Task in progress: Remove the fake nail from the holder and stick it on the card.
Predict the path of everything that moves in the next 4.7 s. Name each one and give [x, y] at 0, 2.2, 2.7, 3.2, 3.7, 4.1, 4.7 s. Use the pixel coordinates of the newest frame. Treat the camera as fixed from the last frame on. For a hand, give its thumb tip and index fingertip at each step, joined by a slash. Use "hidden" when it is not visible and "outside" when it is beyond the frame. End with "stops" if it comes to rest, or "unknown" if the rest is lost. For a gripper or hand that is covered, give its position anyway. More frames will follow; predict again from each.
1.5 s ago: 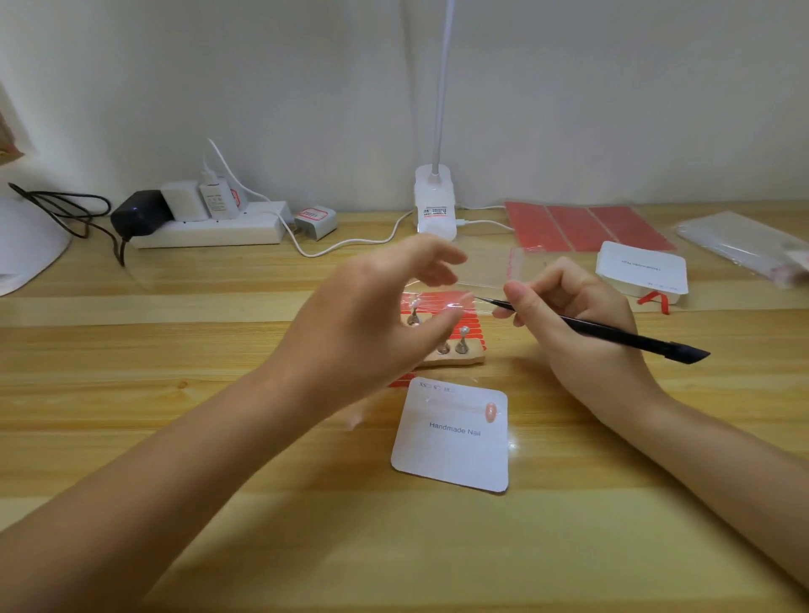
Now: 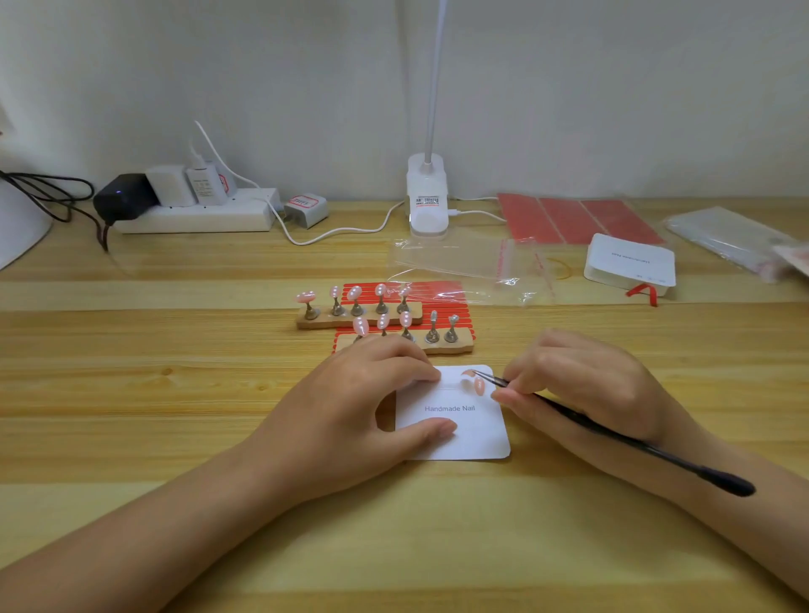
black tweezers: [613, 434] [618, 410] [610, 408] [603, 406] [597, 391] stops
right hand: [498, 373]/[519, 386] [489, 376]/[500, 389] unknown

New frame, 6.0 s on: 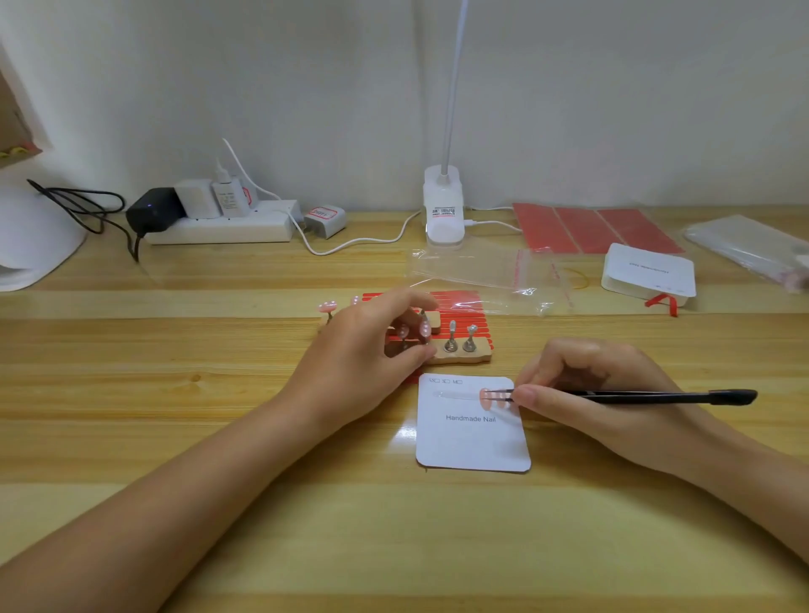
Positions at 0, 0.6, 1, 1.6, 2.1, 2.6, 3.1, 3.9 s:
black tweezers: [622, 397] [620, 380] [548, 382] [544, 371] [561, 349] [582, 328] [590, 340] [614, 456]
pink fake nail: [425, 329] [425, 329] [425, 329] [428, 329] [438, 314] [468, 304] [469, 304] [473, 381]
left hand: [432, 347]/[440, 303] [433, 347]/[437, 309] [436, 346]/[439, 312] [441, 346]/[443, 311] [439, 349]/[446, 293] [462, 302]/[462, 273] [456, 414]/[451, 390] [462, 418]/[450, 395]
right hand: [515, 393]/[526, 405] [494, 353]/[515, 351] [450, 347]/[474, 349] [450, 338]/[467, 350] [468, 306]/[488, 318] [495, 280]/[512, 309] [495, 280]/[516, 306] [500, 383]/[527, 397]

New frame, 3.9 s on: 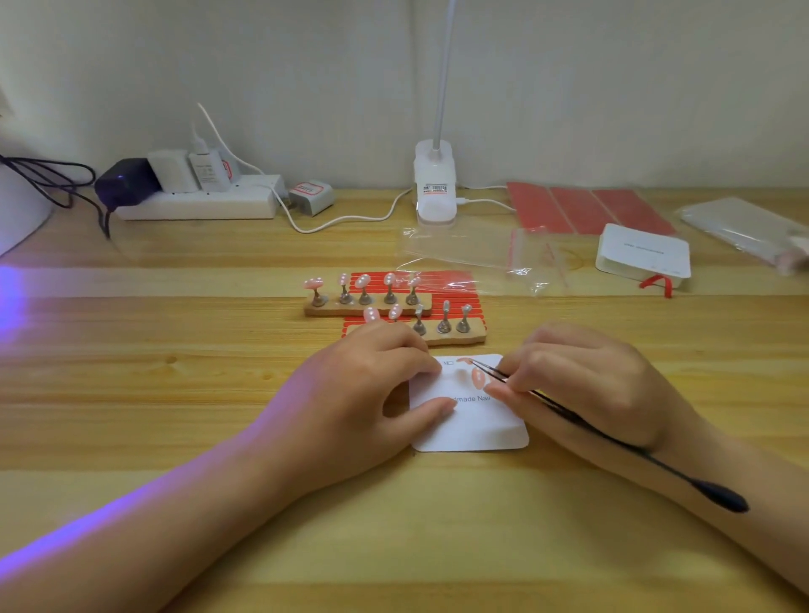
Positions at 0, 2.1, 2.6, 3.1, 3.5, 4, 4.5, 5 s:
black tweezers: [607, 437] hidden hidden [613, 404] [615, 386] [514, 357] [515, 356] [530, 333]
pink fake nail: [464, 361] hidden hidden [464, 379] stops
pink fake nail: [394, 312] [394, 312] [394, 312] [394, 312] [394, 312] [394, 312] [395, 312] [407, 297]
left hand: [452, 400]/[440, 377] [455, 399]/[444, 376] [454, 400]/[444, 376] [405, 324]/[380, 257] [396, 327]/[403, 271] [406, 330]/[399, 282] stops

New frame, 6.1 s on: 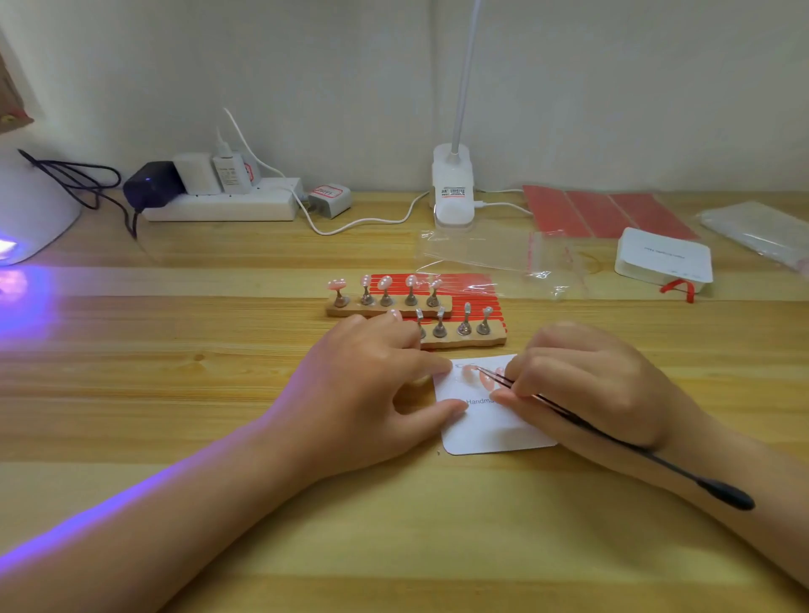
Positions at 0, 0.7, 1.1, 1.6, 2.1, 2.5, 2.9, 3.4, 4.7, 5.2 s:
black tweezers: [613, 440] [610, 471] [614, 476] [585, 394] [573, 404] [574, 406] [601, 399] [623, 359] [629, 392] [632, 367]
pink fake nail: [469, 372] [472, 377] [478, 381] [478, 381] [483, 385] [485, 386] [484, 387] [485, 389] [485, 389] [481, 383]
left hand: [468, 404]/[449, 379] [467, 404]/[448, 382] [465, 403]/[444, 383] [471, 407]/[448, 392] [474, 409]/[456, 389] [481, 410]/[463, 389] [479, 412]/[465, 388] [477, 413]/[476, 376] [438, 341]/[404, 340] [409, 336]/[402, 327]
right hand: [497, 366]/[526, 381] [498, 377]/[527, 407] [484, 394]/[523, 411] [486, 382]/[514, 362] [478, 387]/[502, 382] [477, 388]/[506, 379] [485, 364]/[503, 361] [529, 357]/[574, 366] [517, 372]/[573, 387] [501, 331]/[505, 334]

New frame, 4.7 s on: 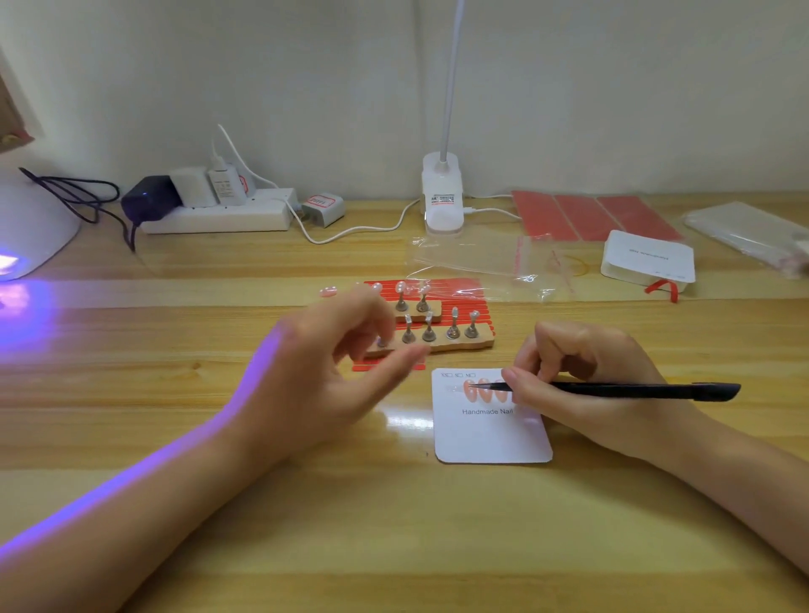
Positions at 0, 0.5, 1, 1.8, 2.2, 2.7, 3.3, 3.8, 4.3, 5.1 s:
black tweezers: [607, 391] [603, 365] [510, 385] [503, 377] [509, 364] [546, 336] [617, 416] [582, 459] [579, 472] [609, 435]
large pink fake nail: [384, 323] [384, 323] [384, 323] [386, 318] [389, 309] [425, 281] [473, 342] [454, 379] stops
left hand: [423, 345]/[391, 345] [399, 341]/[392, 332] [398, 331]/[403, 335] [398, 335]/[402, 331] [393, 338]/[393, 332] [441, 396]/[443, 357] [458, 424]/[459, 364] [458, 429]/[453, 367] [462, 429]/[453, 367] [458, 422]/[453, 367]
right hand: [502, 373]/[554, 387] [481, 335]/[485, 336] [419, 340]/[435, 342] [417, 323]/[435, 338] [426, 318]/[443, 329] [454, 290]/[486, 288] [505, 348]/[524, 360] [491, 378]/[514, 405] [489, 393]/[512, 417] [483, 390]/[510, 399]

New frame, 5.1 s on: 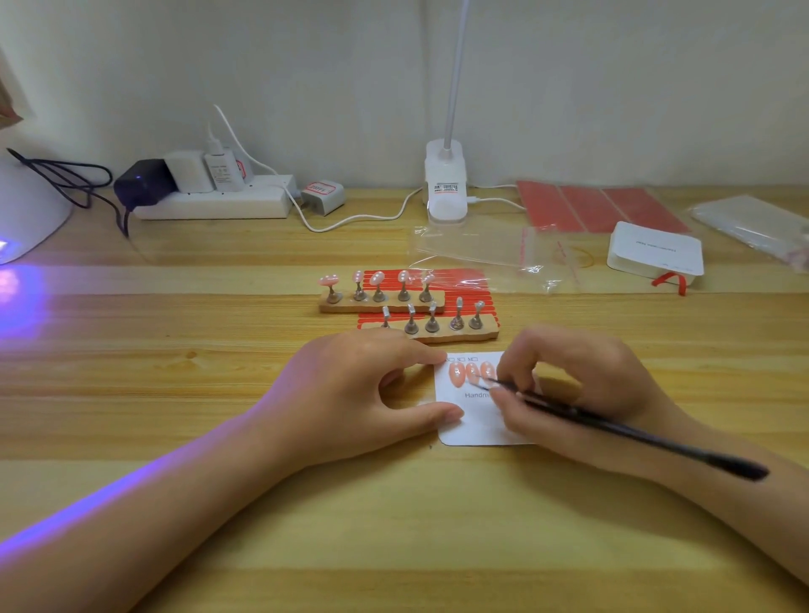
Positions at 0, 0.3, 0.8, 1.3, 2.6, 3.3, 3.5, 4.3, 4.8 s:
black tweezers: [619, 428] [599, 387] [592, 400] [657, 372] [667, 334] [611, 353] [606, 353] [618, 343] [607, 355]
white Handmade Nail card: [492, 398] [493, 398] [495, 399] [492, 400] [462, 403] [455, 409] [456, 408] [454, 389] [450, 392]
pink fake nail: [504, 378] [504, 378] [504, 378] [504, 378] [491, 405] [480, 418] [480, 417] [477, 393] [474, 400]
pink fake nail: [488, 372] [488, 372] [488, 372] [488, 372] [479, 389] [474, 400] [474, 399] [469, 378] [468, 385]
large pink fake nail: [456, 374] [457, 374] [459, 375] [458, 374] [457, 360] [458, 368] [460, 368] [452, 350] [451, 354]
left hand: [463, 414]/[457, 359] [462, 417]/[459, 360] [464, 416]/[460, 357] [463, 415]/[461, 360] [441, 360]/[459, 363] [436, 357]/[470, 346] [438, 358]/[472, 346] [430, 346]/[465, 331] [431, 350]/[462, 338]
right hand: [489, 382]/[517, 392] [487, 372]/[513, 375] [482, 378]/[522, 394] [558, 285]/[533, 328] [622, 277]/[521, 308] [529, 373]/[551, 354] [529, 369]/[542, 347] [545, 347]/[555, 328] [526, 366]/[545, 346]

